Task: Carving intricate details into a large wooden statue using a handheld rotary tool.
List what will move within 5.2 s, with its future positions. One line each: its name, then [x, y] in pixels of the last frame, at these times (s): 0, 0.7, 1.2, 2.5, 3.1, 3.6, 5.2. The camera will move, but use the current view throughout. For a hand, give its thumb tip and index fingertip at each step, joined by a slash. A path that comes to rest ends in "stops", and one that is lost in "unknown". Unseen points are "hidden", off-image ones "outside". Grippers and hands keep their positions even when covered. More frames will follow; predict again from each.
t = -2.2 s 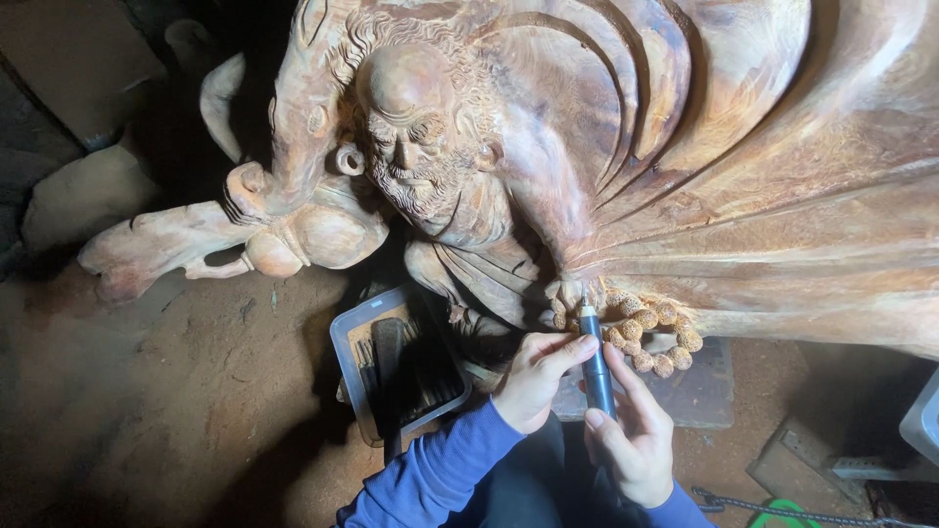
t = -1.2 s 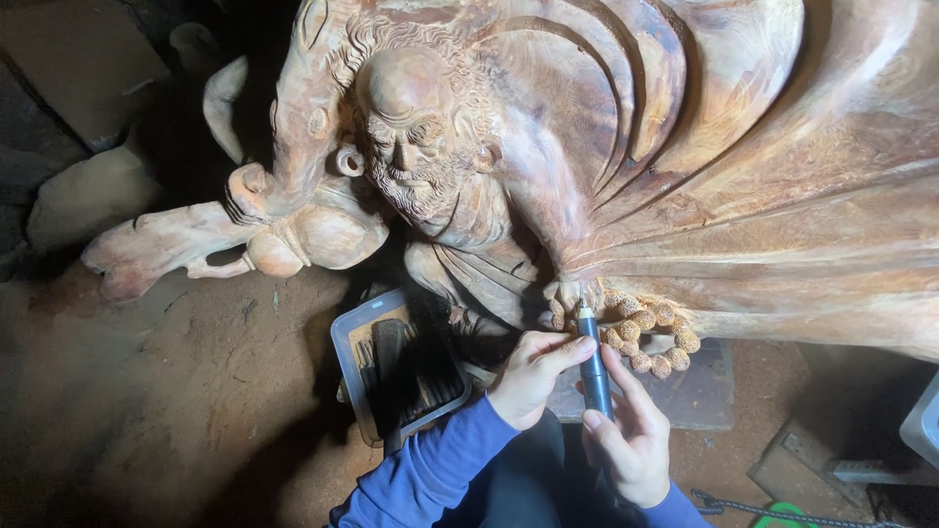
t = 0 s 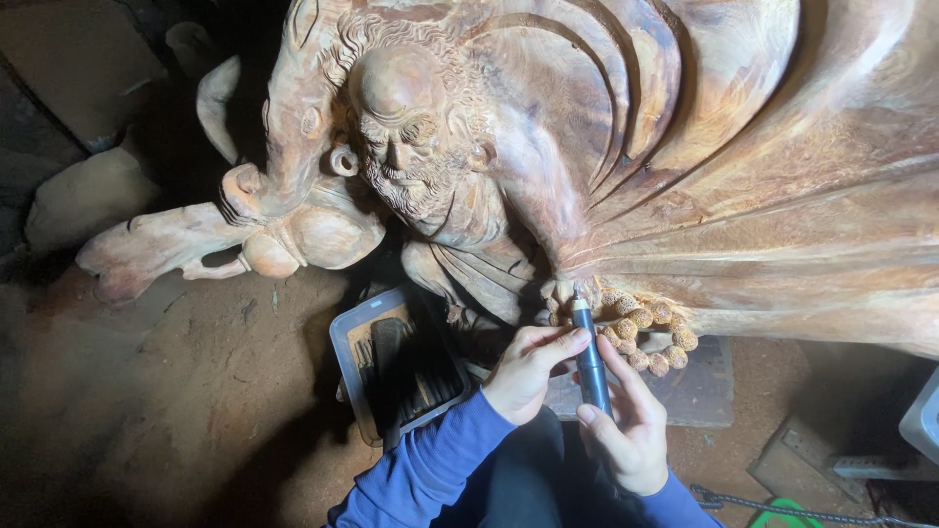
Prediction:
dark blue handheld rotary carving tool: [590, 364] [593, 364] [593, 363] [590, 371] [587, 372] [587, 372] [611, 446]
right hand: [582, 416]/[605, 340] [585, 417]/[605, 342] [587, 415]/[608, 341] [581, 424]/[604, 352] [578, 424]/[600, 350] [580, 427]/[597, 354] [601, 497]/[622, 423]

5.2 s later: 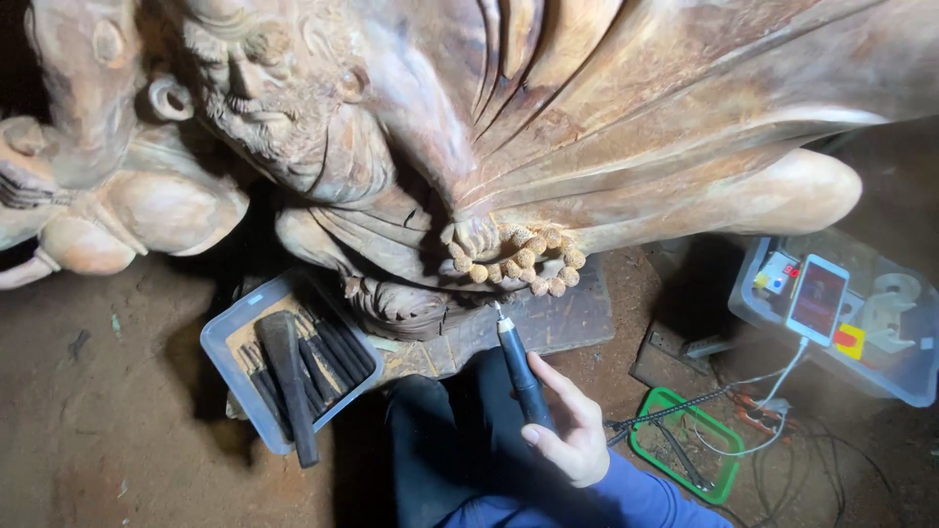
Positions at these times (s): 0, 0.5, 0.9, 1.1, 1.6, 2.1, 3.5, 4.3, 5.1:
dark blue handheld rotary carving tool: [525, 384] [530, 370] [527, 359] [513, 339] [499, 319] [501, 314] [499, 318] [505, 302] [503, 306]
right hand: [526, 436]/[531, 359] [528, 425]/[537, 348] [525, 412]/[534, 333] [510, 395]/[525, 312] [498, 372]/[509, 288] [496, 364]/[509, 286] [496, 371]/[505, 297] [503, 353]/[514, 273] [500, 356]/[511, 277]

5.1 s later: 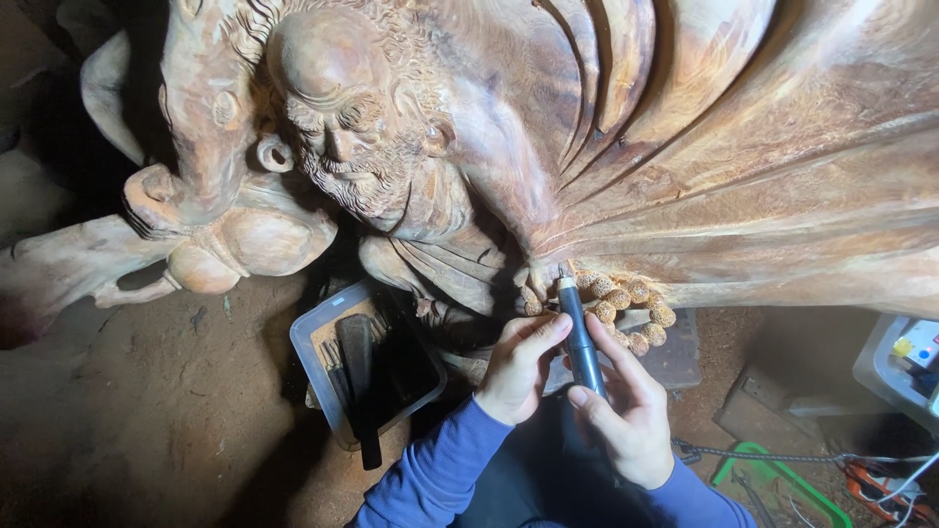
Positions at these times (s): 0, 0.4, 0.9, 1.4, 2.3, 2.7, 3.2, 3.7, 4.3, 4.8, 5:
dark blue handheld rotary carving tool: [582, 351] [580, 354] [581, 355] [595, 390] [626, 405] [620, 393] [565, 383] [579, 379] [573, 376] stops
left hand: [562, 322]/[571, 330] [560, 326]/[572, 337] [562, 326]/[574, 338] [579, 364]/[605, 357] [597, 391]/[624, 367] [591, 376]/[613, 358] [541, 368]/[575, 356] [556, 360]/[589, 345] [548, 356]/[583, 346] [553, 352]/[567, 348] [553, 352]/[568, 346]
right hand: [573, 401]/[594, 321] [571, 405]/[594, 322] [569, 404]/[594, 324] [584, 435]/[604, 366] [634, 458]/[628, 381] [633, 450]/[623, 369] [569, 434]/[573, 361] [581, 425]/[589, 352] [580, 424]/[579, 351] stops

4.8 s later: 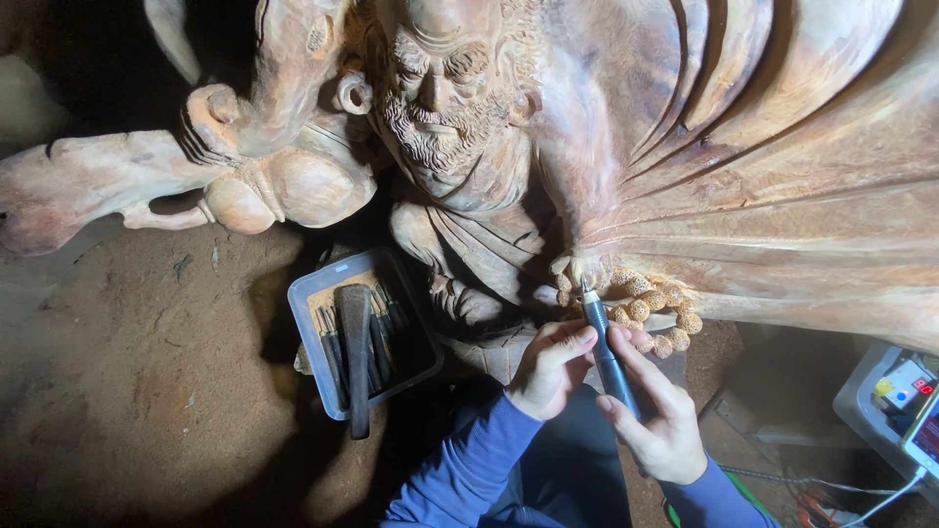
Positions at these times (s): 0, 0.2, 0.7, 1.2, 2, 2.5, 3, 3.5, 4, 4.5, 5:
dark blue handheld rotary carving tool: [609, 361] [608, 362] [610, 363] [626, 381] [651, 411] [671, 355] [658, 335] [658, 334] [659, 333] [664, 333] [668, 335]
left hand: [592, 337]/[607, 334] [592, 337]/[608, 333] [592, 339]/[625, 332] [609, 357]/[641, 346] [618, 371]/[642, 362] [623, 339]/[643, 323] [611, 319]/[635, 307] stops
right hand: [603, 409]/[613, 337] [604, 411]/[612, 337] [604, 412]/[613, 339] [624, 430]/[631, 354] [687, 448]/[643, 386] [669, 393]/[651, 341] [655, 366]/[638, 319] [653, 362]/[634, 322] [656, 365]/[636, 320] [659, 362]/[642, 320] [662, 363]/[645, 320]

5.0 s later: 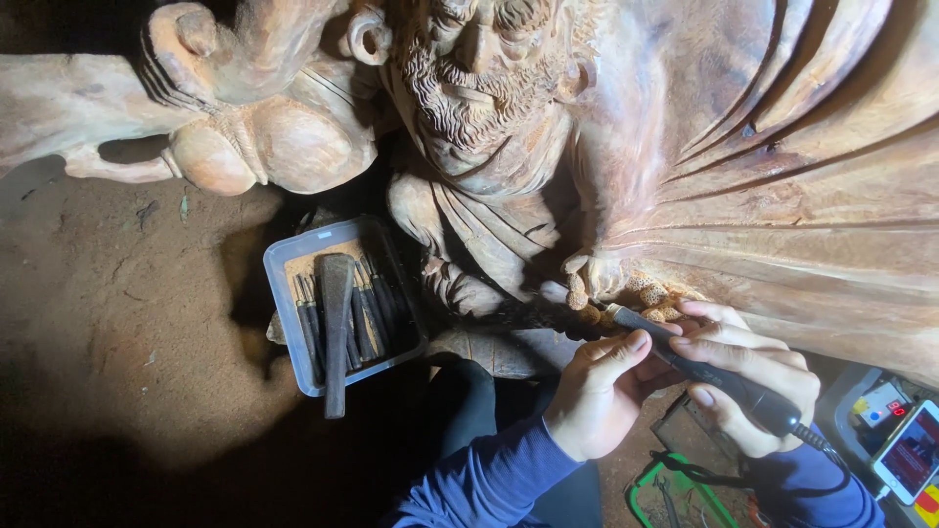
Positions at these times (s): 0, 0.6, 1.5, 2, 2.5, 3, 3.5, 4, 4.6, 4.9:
dark blue handheld rotary carving tool: [703, 368] [692, 370] [725, 386] [718, 345] [717, 351] [675, 420] [635, 419] [654, 453] [651, 493] [598, 441]
left hand: [642, 339]/[673, 333] [637, 341]/[670, 327] [670, 353]/[700, 342] [656, 323]/[681, 326] [652, 327]/[681, 339] [637, 368]/[678, 357] [618, 362]/[656, 369] [634, 398]/[658, 402] [660, 458]/[679, 456] [607, 422]/[621, 410]
right hand: [691, 398]/[678, 347] [681, 406]/[669, 354] [716, 422]/[709, 364] [711, 369]/[699, 325] [706, 371]/[696, 329] [639, 446]/[661, 396] [601, 424]/[633, 393] [615, 481]/[645, 432] [630, 522]/[640, 482] [584, 456]/[602, 415]

